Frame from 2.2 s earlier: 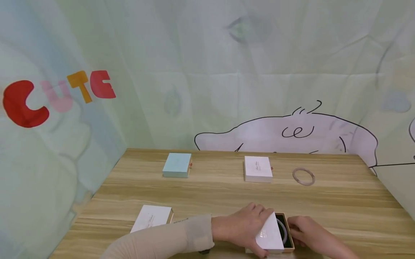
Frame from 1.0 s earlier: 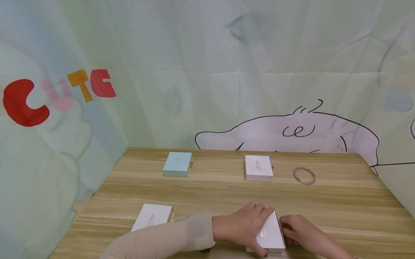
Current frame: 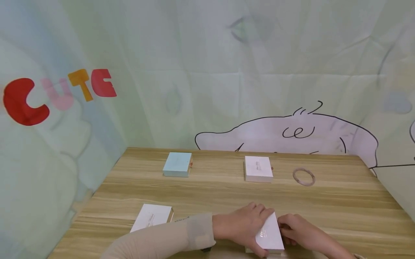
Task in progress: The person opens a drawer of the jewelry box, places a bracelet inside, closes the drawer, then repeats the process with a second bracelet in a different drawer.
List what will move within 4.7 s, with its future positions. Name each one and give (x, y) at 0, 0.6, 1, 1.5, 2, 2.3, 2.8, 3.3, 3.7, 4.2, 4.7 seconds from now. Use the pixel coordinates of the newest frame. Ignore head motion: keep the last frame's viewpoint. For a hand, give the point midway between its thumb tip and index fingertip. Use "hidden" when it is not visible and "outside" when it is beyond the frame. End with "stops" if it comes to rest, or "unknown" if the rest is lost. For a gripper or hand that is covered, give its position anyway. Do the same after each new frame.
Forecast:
left hand: (262, 230) (266, 222) (264, 204) (260, 190) (257, 180) (257, 176) (258, 170) (258, 168) stops
right hand: (269, 232) (270, 225) (272, 207) (272, 187) (271, 175) (269, 171) (264, 169) stops

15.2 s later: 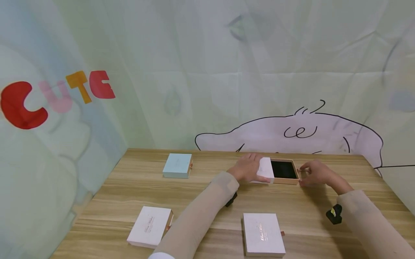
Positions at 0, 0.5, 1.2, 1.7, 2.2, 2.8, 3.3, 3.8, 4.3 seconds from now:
pale lilac bangle bracelet: (309, 179) (309, 179) (311, 178) (312, 177) (312, 175) (309, 173) (303, 171) (297, 170) (289, 168)
right hand: (291, 177) (291, 177) (296, 175) (300, 172) (300, 171) (293, 169) (287, 169) (281, 169) (274, 167)

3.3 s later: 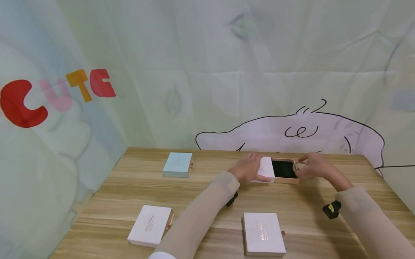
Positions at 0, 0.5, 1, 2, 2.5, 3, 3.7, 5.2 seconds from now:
pale lilac bangle bracelet: (303, 170) (297, 169) (290, 168) (284, 168) (282, 169) (277, 170) stops
right hand: (288, 169) (281, 168) (275, 167) (267, 168) (267, 169) (267, 169) (272, 163) (290, 174)

